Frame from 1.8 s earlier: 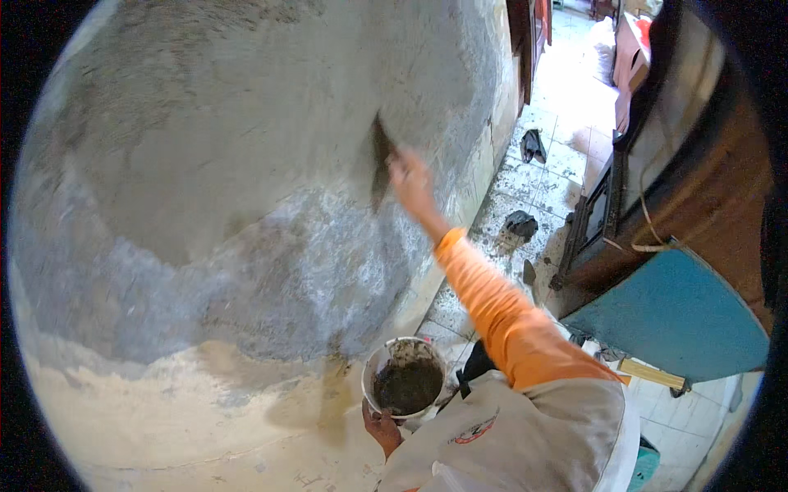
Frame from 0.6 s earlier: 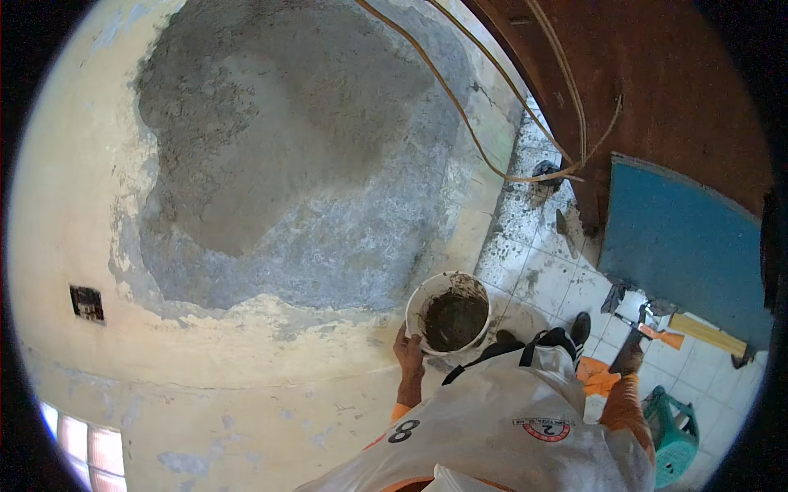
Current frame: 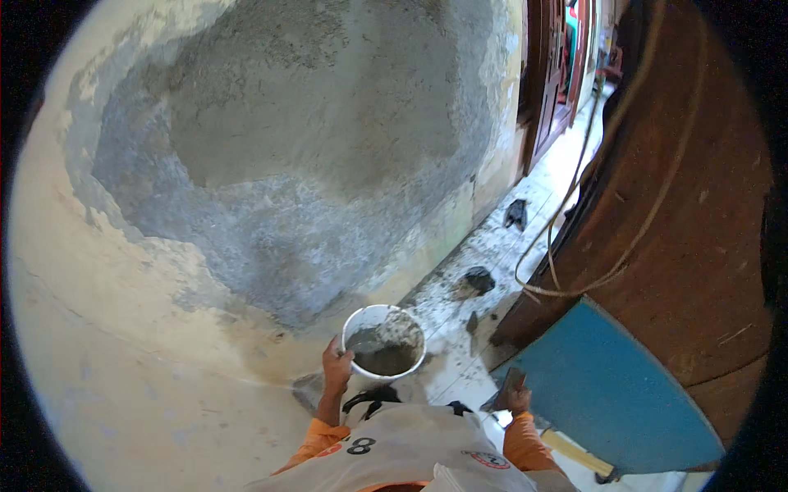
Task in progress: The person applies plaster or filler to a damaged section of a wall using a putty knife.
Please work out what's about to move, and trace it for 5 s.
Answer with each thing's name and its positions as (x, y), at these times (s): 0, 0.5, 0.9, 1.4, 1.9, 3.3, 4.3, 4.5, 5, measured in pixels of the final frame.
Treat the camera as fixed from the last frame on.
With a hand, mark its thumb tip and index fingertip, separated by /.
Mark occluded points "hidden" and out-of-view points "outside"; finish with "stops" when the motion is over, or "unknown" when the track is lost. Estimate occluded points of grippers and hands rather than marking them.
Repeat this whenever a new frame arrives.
white plaster bucket: (383, 342) (346, 326) (341, 326) (356, 316) (390, 248) (416, 224) (382, 239) (366, 252) (318, 313)
red putty knife: (508, 389) (488, 394) (455, 349) (422, 297) (436, 224) hidden (408, 200) (396, 111) (358, 37)
left hand: (351, 356)/(344, 336) (326, 336)/(325, 317) (326, 331)/(327, 313) (334, 312)/(339, 300) (361, 244)/(360, 234) (424, 223)/(431, 206) (354, 233)/(348, 224) (330, 252)/(326, 241) (292, 308)/(291, 294)
right hand: (507, 389)/(515, 381) (486, 384)/(495, 387) (453, 354)/(461, 348) (428, 302)/(430, 296) (448, 225)/(450, 225) (421, 253)/(419, 245) (423, 188)/(418, 184) (410, 109)/(409, 102) (360, 29)/(363, 24)

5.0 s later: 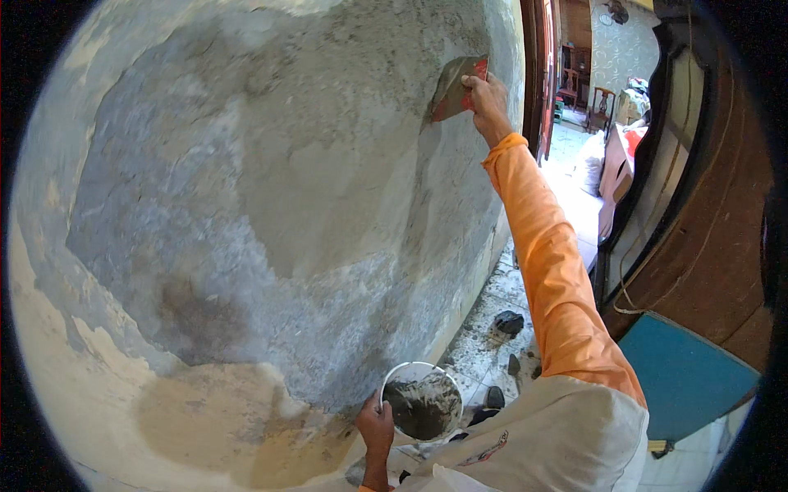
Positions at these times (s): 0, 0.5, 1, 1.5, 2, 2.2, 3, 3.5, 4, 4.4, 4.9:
white plaster bucket: (420, 402) (415, 408) (407, 418) (404, 425) (405, 426) (406, 423) (431, 402) (412, 419) (401, 432) (404, 434) (422, 417)
red putty knife: (459, 87) (444, 73) (425, 71) (387, 73) (319, 162) (402, 244) (467, 86) (451, 73) (426, 71) (373, 103) (455, 75)
left hand: (386, 405)/(378, 389) (382, 415)/(375, 398) (376, 420)/(371, 407) (374, 428)/(370, 417) (373, 427)/(369, 415) (373, 427)/(368, 413) (398, 417)/(387, 403) (383, 427)/(376, 415) (373, 440)/(366, 426) (375, 442)/(369, 430) (392, 429)/(379, 416)
right hand: (466, 78)/(464, 74) (444, 60)/(446, 55) (418, 60)/(424, 53) (371, 65)/(384, 54) (325, 197)/(333, 161) (415, 240)/(419, 222) (465, 81)/(464, 79) (449, 71)/(446, 66) (420, 69)/(421, 66) (382, 138)/(382, 115) (461, 102)/(459, 79)

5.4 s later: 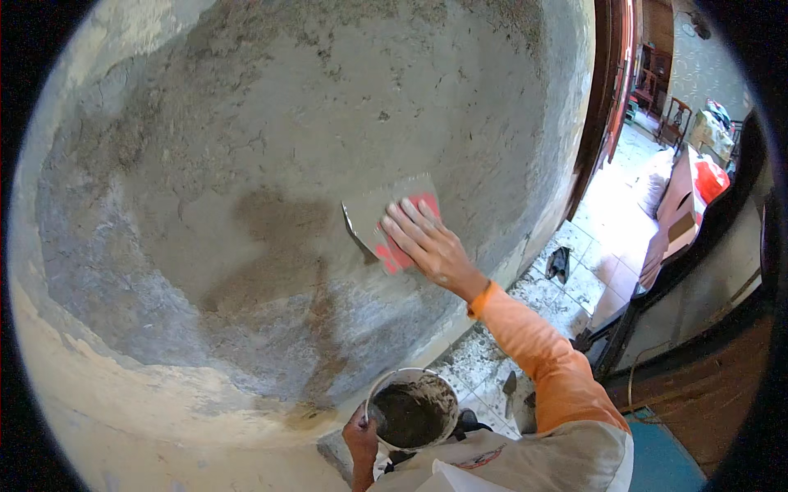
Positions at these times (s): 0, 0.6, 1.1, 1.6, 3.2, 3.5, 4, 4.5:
white plaster bucket: (411, 410) (411, 399) (412, 399) (414, 400) (426, 402) stops
red putty knife: (392, 221) (377, 147) (355, 61) (450, 164) (502, 28) (424, 220) (442, 36) (396, 184)
left hand: (373, 421)/(363, 404) (378, 414)/(367, 397) (380, 416)/(367, 401) (380, 416)/(369, 398) (395, 421)/(380, 405) (396, 421)/(381, 406) (395, 423)/(378, 409) (396, 427)/(381, 412)
right hand: (413, 240)/(391, 212) (393, 179)/(380, 141) (379, 106)/(355, 66) (464, 188)/(461, 161) (509, 60)/(510, 37) (434, 243)/(426, 214) (443, 76)/(444, 33) (416, 216)/(397, 182)

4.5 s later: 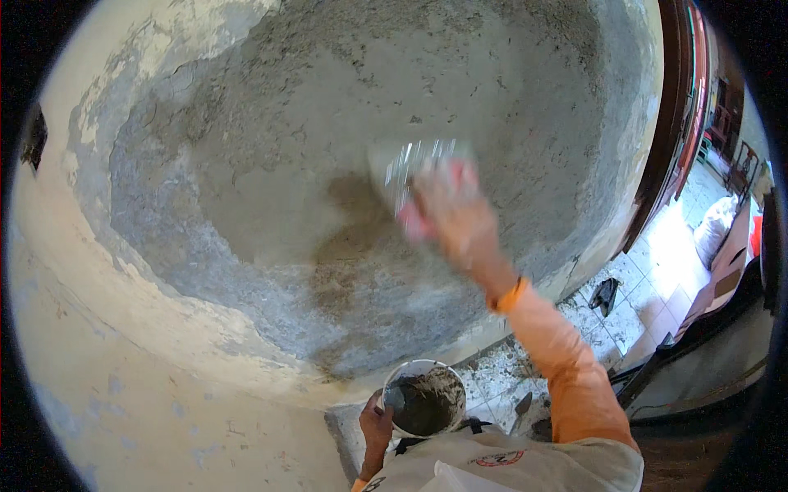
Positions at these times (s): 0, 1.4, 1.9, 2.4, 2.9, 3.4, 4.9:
white plaster bucket: (424, 399) (407, 360) (409, 348) (421, 350) (449, 360) (427, 367) (417, 364)
red putty knife: (421, 182) hidden hidden hidden (443, 363) (446, 373) outside
left hand: (391, 409)/(383, 392) (390, 375)/(391, 353) (441, 383)/(448, 356) (430, 379)/(434, 356) (406, 359)/(405, 343) (388, 364)/(386, 345) (384, 368)/(378, 361)
right hand: (438, 214)/(421, 181) (408, 360)/(410, 350) (423, 375)/(429, 361) (406, 368)/(409, 344) (446, 358)/(443, 349) (462, 375)/(456, 371) outside

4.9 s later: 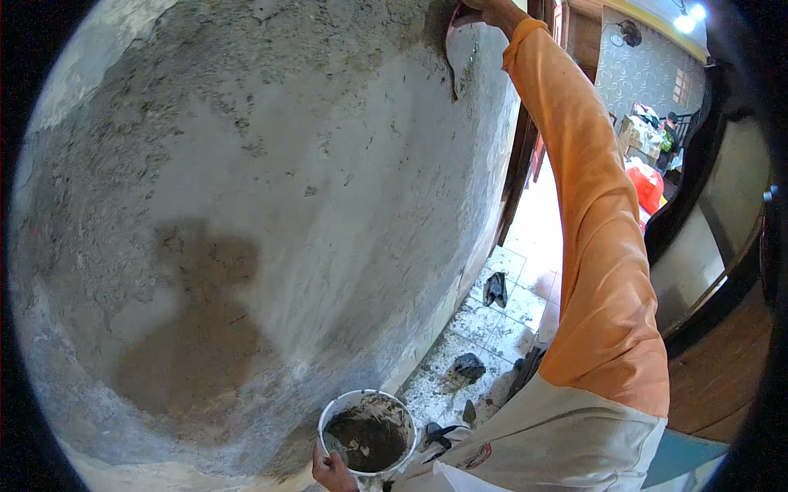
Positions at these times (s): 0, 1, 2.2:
white plaster bucket: (367, 433) (355, 450) (352, 455)
red putty knife: (458, 22) (477, 81) (475, 36)
left hand: (339, 451)/(327, 446) (328, 465)/(314, 455) (328, 466)/(313, 456)
right hand: (443, 4)/(453, 8) (481, 65)/(480, 69) (483, 22)/(483, 32)

